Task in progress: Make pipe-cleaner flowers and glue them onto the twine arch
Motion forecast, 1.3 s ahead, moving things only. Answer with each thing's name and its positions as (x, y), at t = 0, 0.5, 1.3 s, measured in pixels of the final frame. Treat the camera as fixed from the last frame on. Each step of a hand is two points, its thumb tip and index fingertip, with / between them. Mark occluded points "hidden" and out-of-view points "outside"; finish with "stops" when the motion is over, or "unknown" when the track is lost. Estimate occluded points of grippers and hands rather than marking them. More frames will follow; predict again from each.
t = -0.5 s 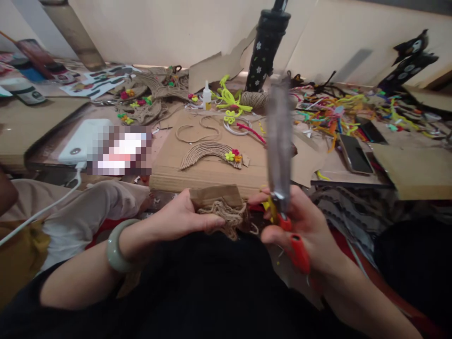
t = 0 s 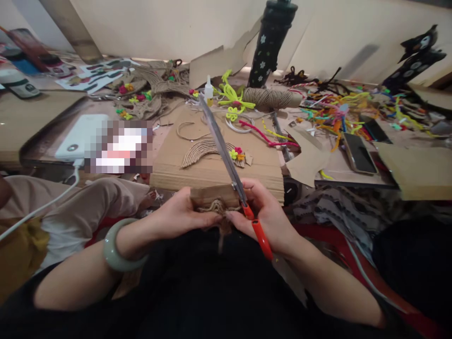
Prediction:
orange-handled scissors: (239, 188) (246, 170) (260, 217)
cardboard piece with twine: (215, 202) (215, 188) (188, 174)
left hand: (224, 220)/(230, 212) (219, 199)/(218, 191) (188, 180)/(184, 176)
right hand: (227, 215)/(230, 190) (224, 196)/(233, 175) (257, 250)/(245, 210)

